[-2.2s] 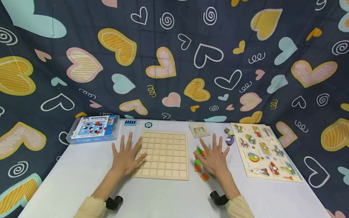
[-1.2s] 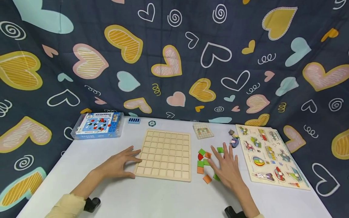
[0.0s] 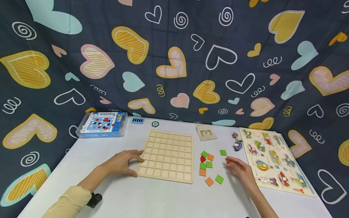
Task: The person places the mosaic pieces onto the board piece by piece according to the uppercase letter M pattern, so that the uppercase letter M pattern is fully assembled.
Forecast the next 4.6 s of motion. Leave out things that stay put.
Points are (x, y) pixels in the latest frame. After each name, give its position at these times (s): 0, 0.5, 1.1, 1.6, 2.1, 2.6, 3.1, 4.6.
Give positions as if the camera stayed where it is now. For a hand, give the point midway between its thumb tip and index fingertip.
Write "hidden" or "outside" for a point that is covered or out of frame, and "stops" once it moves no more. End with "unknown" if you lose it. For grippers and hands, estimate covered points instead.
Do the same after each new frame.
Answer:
red quarter-circle mosaic piece: (228, 160) (229, 161) (227, 161) (224, 157) (203, 152) (185, 147) (166, 144) (156, 145)
right hand: (228, 160) (229, 159) (227, 160) (224, 156) (203, 151) (184, 147) (166, 143) (156, 145)

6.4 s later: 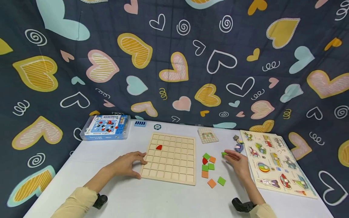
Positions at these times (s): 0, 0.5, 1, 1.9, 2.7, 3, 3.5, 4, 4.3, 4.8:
green square mosaic piece: (224, 154) (221, 155) (220, 154) (202, 151) (174, 148) (170, 148) (166, 148) stops
right hand: (223, 154) (221, 154) (220, 154) (202, 150) (174, 147) (169, 148) (166, 148) (168, 147) (179, 147) (204, 152)

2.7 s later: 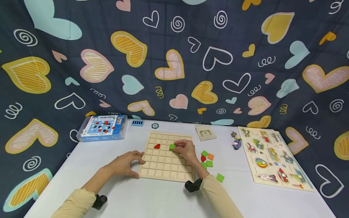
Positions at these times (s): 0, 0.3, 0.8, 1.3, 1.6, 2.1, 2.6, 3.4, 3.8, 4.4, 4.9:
green square mosaic piece: (172, 147) (168, 147) (164, 147) stops
orange square mosaic piece: (210, 157) (210, 157) (210, 157) (210, 157) (210, 157) (211, 157) (211, 157) (212, 155) (213, 154) (210, 152) (199, 149)
right hand: (172, 146) (167, 147) (164, 147) (166, 145) (177, 145) (202, 150) (212, 156) (212, 154) (214, 154) (211, 152) (200, 149)

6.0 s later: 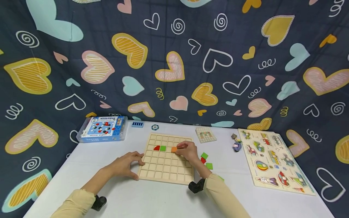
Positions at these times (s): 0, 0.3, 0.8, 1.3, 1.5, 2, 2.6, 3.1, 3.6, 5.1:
green square mosaic piece: (220, 180) (220, 180) (220, 180) (220, 180) (220, 180) (220, 180) (220, 180) (220, 180) (220, 178) (190, 155)
right hand: (175, 149) (173, 149) (171, 149) (171, 149) (174, 148) (194, 151) (219, 159) (221, 178) (221, 178) (191, 155)

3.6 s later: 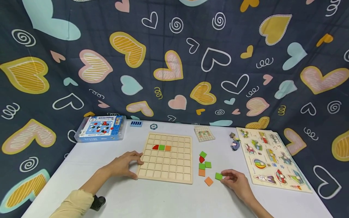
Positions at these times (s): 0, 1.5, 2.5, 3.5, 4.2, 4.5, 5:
green square mosaic piece: (219, 176) (189, 154) (177, 149) stops
right hand: (220, 177) (190, 154) (177, 148) (177, 147) (204, 155) (199, 153) (205, 152)

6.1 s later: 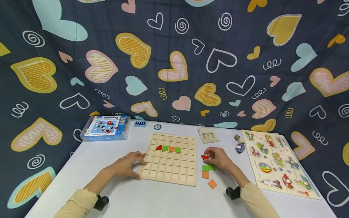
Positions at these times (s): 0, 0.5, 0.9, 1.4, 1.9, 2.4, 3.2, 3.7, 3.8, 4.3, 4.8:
red quarter-circle mosaic piece: (204, 157) (202, 156) (202, 155) (197, 151) (187, 149) (185, 150) stops
right hand: (202, 159) (201, 157) (200, 155) (196, 151) (186, 149) (184, 150) (188, 150) (205, 152) (208, 153) (220, 155) (220, 160)

